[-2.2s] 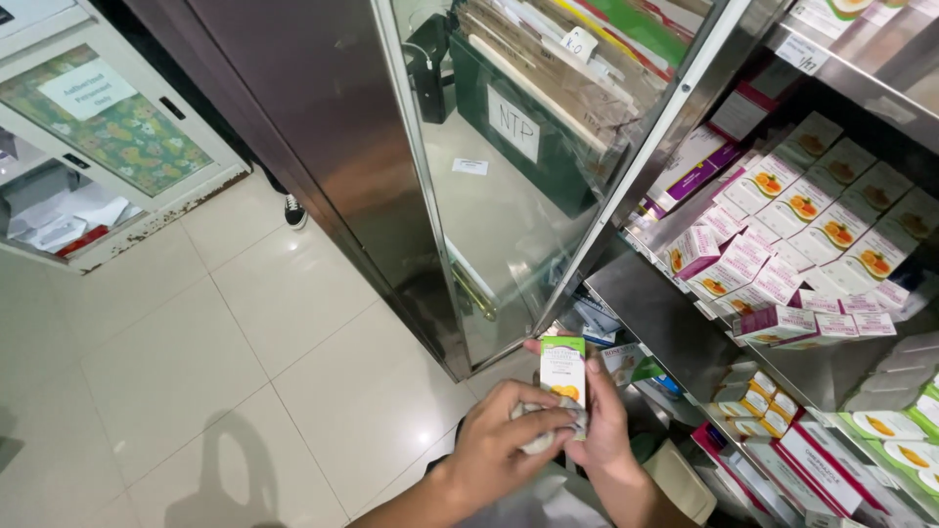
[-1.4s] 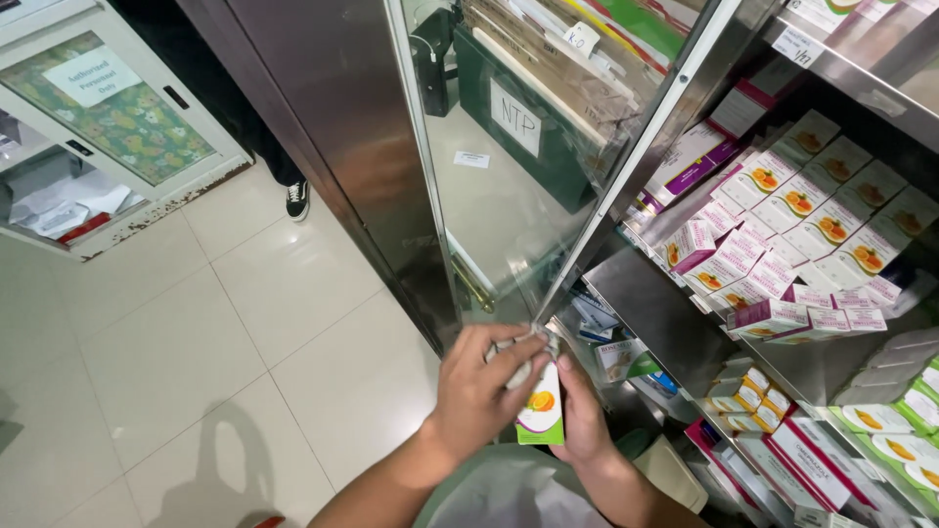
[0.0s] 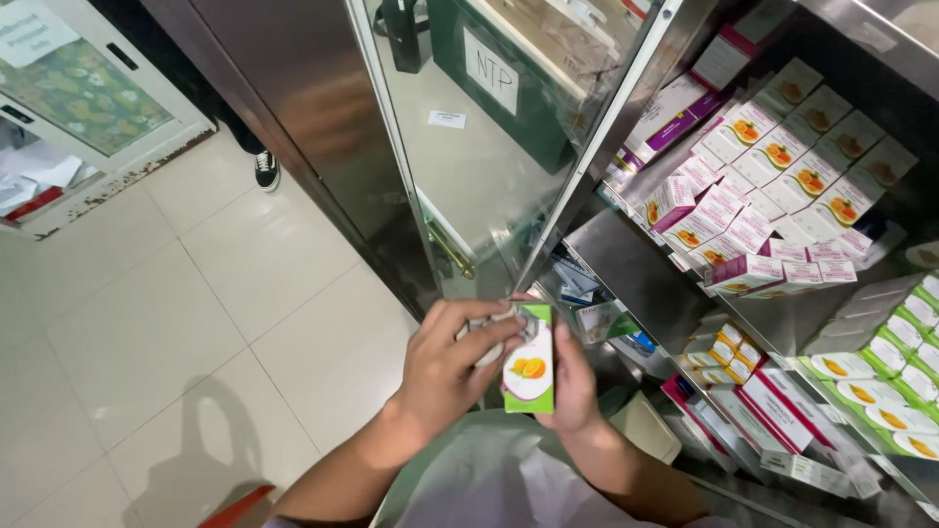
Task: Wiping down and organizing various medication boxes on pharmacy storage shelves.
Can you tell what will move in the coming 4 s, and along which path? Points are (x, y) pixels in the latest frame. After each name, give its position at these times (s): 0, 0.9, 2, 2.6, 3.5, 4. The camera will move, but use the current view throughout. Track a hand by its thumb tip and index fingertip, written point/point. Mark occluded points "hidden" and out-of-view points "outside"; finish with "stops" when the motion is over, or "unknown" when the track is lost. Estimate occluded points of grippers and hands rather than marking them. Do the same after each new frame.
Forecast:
green and white medicine box: (528, 359) (558, 350) (565, 358) (567, 355) (555, 340) (559, 343)
crumpled grey-white wiping cloth: (502, 329) (536, 374) (537, 369) (541, 331) (546, 390) (552, 388)
left hand: (515, 339)/(523, 324) (539, 395)/(552, 385) (547, 386)/(550, 376) (547, 341)/(556, 328) (556, 401)/(566, 385) (566, 401)/(570, 384)
right hand: (568, 329)/(523, 304) (599, 325)/(550, 293) (611, 337)/(556, 300) (622, 328)/(559, 293) (599, 314)/(546, 286) (605, 319)/(550, 287)

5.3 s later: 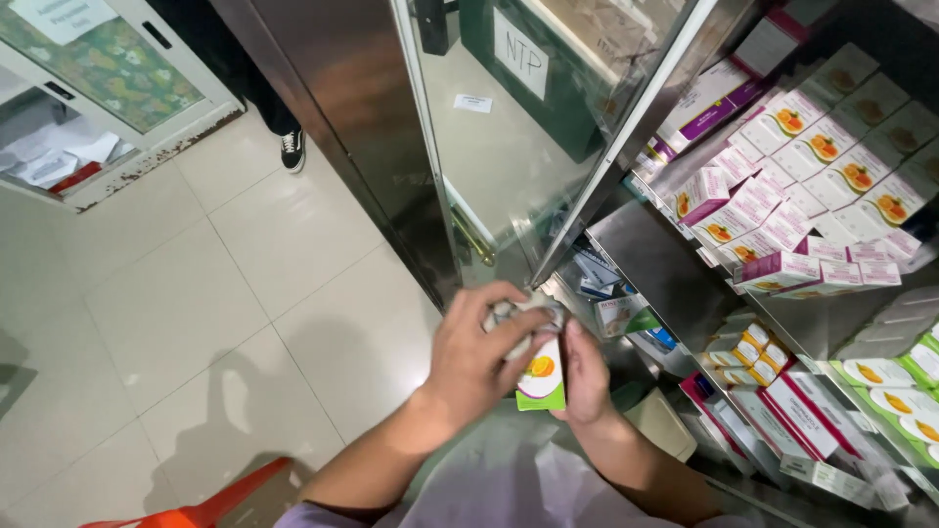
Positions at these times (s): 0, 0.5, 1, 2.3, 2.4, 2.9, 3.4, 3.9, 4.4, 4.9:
green and white medicine box: (540, 361) (521, 375) (521, 374) (524, 342) (538, 331) (549, 338) (550, 343) (523, 351) (521, 357) (525, 358)
crumpled grey-white wiping cloth: (525, 321) (488, 353) (476, 354) (532, 375) (531, 387) (550, 379) (553, 382) (524, 354) (524, 357) (508, 345)
left hand: (546, 335)/(546, 314) (508, 366)/(504, 346) (499, 367)/(494, 345) (549, 392)/(545, 371) (547, 409)/(549, 388) (568, 395)/(570, 375) (571, 398)/(573, 380) (542, 376)/(543, 360) (543, 367)/(543, 347) (529, 348)/(526, 326)
right hand: (574, 326)/(537, 317) (555, 337)/(514, 326) (547, 334)/(497, 317) (553, 309)/(507, 289) (568, 300)/(529, 274) (576, 309)/(537, 279) (575, 314)/(533, 287) (546, 319)/(508, 295) (539, 345)/(499, 307) (542, 330)/(506, 304)

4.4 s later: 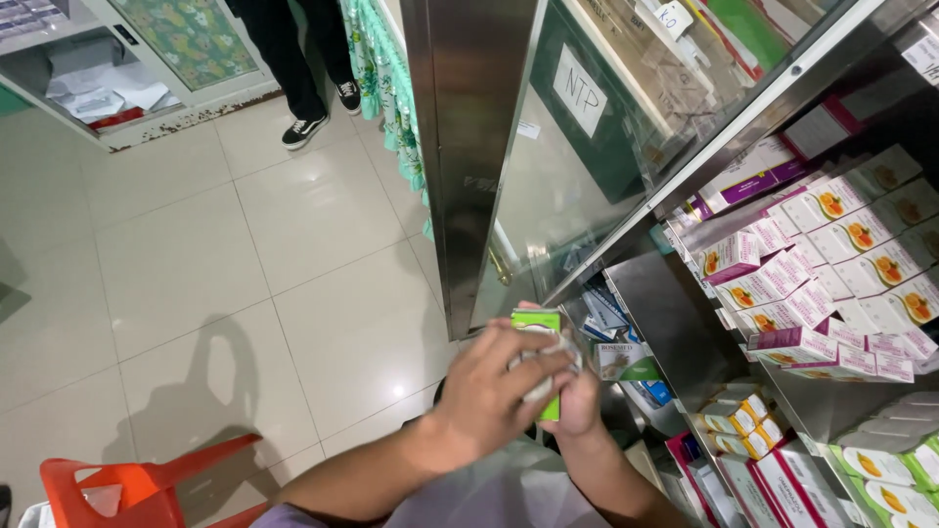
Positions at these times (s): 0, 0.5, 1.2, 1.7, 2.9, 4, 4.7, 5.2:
green and white medicine box: (537, 364) (540, 365) (572, 350) (594, 354) (700, 450) (763, 486) (727, 479) (679, 438)
crumpled grey-white wiping cloth: (546, 364) (532, 349) (549, 386) (559, 381) (682, 429) (765, 505) (757, 466) (713, 450)
left hand: (563, 376)/(567, 356) (552, 356)/(554, 333) (568, 396)/(574, 385) (585, 393)/(594, 387) (683, 452)/(707, 435) (774, 523)/(790, 525) (767, 489)/(770, 480) (722, 473)/(731, 460)
right hand: (556, 355)/(522, 311) (561, 340)/(529, 309) (612, 323)/(574, 285) (642, 336)/(612, 290) (682, 462)/(728, 412) (723, 464)/(771, 451) (687, 441)/(730, 437) (632, 427)/(678, 396)

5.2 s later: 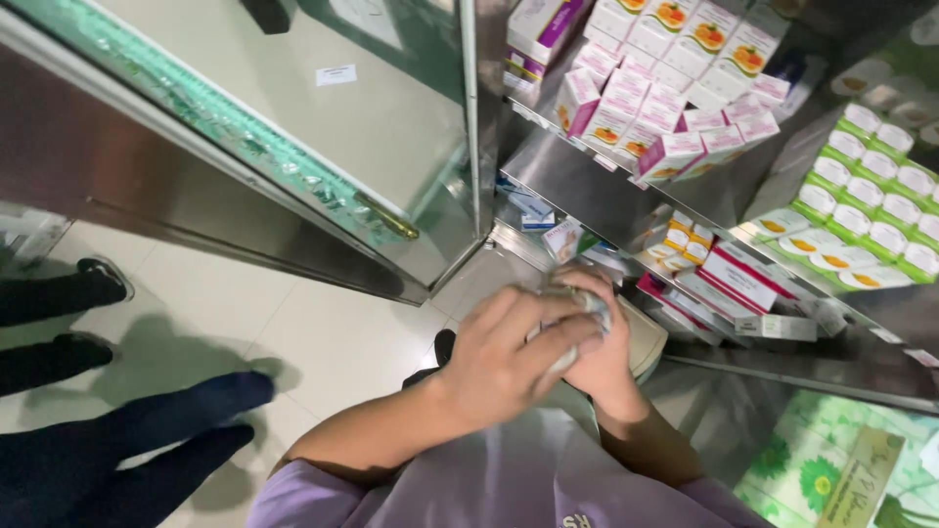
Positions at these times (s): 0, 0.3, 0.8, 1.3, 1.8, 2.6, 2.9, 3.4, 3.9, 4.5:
green and white medicine box: (578, 315) (533, 311) (491, 324) (497, 319) (589, 301) (708, 303) (728, 316) (716, 338) (740, 337) (751, 317)
crumpled grey-white wiping cloth: (572, 323) (449, 304) (428, 287) (459, 310) (585, 293) (694, 318) (714, 342) (777, 310) (805, 334) (738, 353)
left hand: (583, 341)/(594, 322) (474, 306)/(471, 290) (454, 293)/(448, 270) (477, 318)/(482, 296) (601, 300)/(613, 285) (702, 338)/(722, 325) (708, 357)/(734, 344) (792, 322)/(813, 320) (811, 352)/(827, 351) (735, 365)/(763, 357)
right hand: (538, 327)/(560, 279) (500, 348)/(523, 270) (512, 293)/(478, 296) (527, 261)/(475, 293) (629, 250)/(573, 262) (765, 295)/(714, 249) (776, 317)/(710, 277) (794, 330)/(740, 292) (813, 335)/(767, 291) (825, 325)/(755, 259)

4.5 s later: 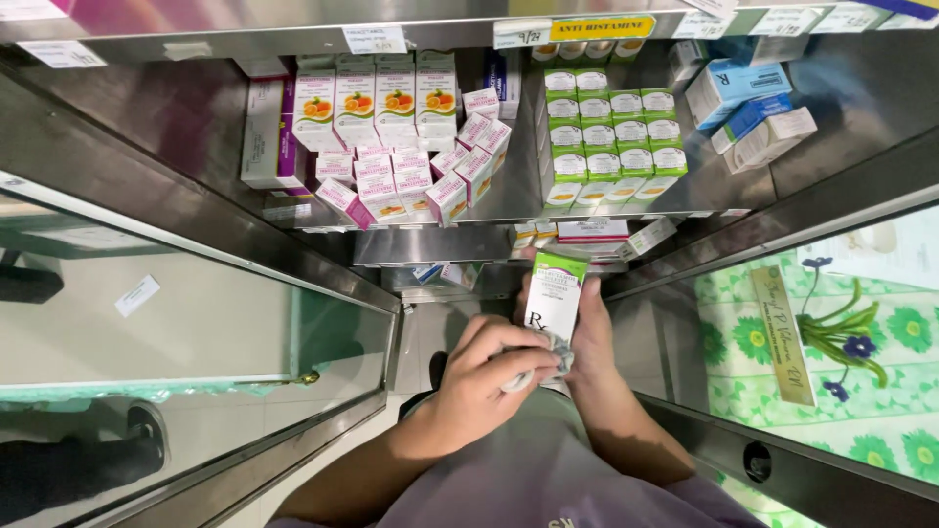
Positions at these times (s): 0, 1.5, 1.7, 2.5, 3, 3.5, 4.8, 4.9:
green and white medicine box: (553, 305) (348, 393) (336, 407) (291, 414) (350, 395) (516, 309) (666, 195) (664, 195)
crumpled grey-white wiping cloth: (540, 362) (240, 517) (238, 524) outside (210, 496) (468, 347) (651, 223) (651, 224)
left hand: (548, 370)/(554, 358) (278, 490)/(236, 486) (274, 506)/(234, 504) (252, 512)/(212, 512) (245, 471)/(213, 464) (484, 352)/(470, 299) (664, 217)/(660, 191) (664, 216)/(661, 189)
right hand: (598, 284)/(532, 251) (314, 448)/(281, 411) (300, 481)/(263, 442) (255, 478)/(216, 449) (294, 438)/(281, 404) (481, 327)/(527, 300) (690, 210)/(696, 188) (688, 210)/(696, 187)

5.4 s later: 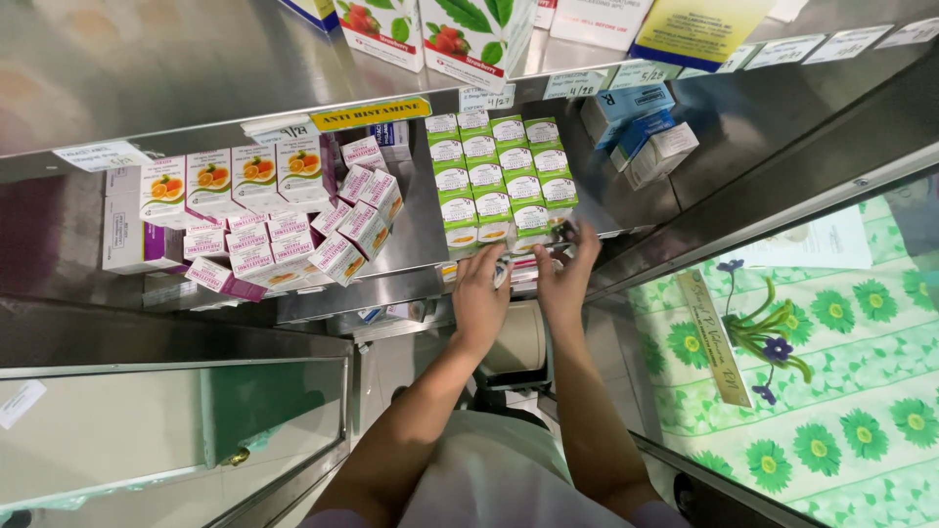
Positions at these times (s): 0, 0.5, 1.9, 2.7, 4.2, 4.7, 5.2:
green and white medicine box: (531, 227) (512, 217) stops
crumpled grey-white wiping cloth: (500, 270) (481, 275) outside outside outside outside outside
green and white medicine box: hidden hidden outside outside outside (292, 456) outside
left hand: (514, 267)/(505, 244) (499, 269)/(491, 254) outside outside outside outside/(144, 491) outside
right hand: (535, 247)/(580, 218) (521, 235)/(591, 204) outside outside outside (287, 485)/(275, 439) outside

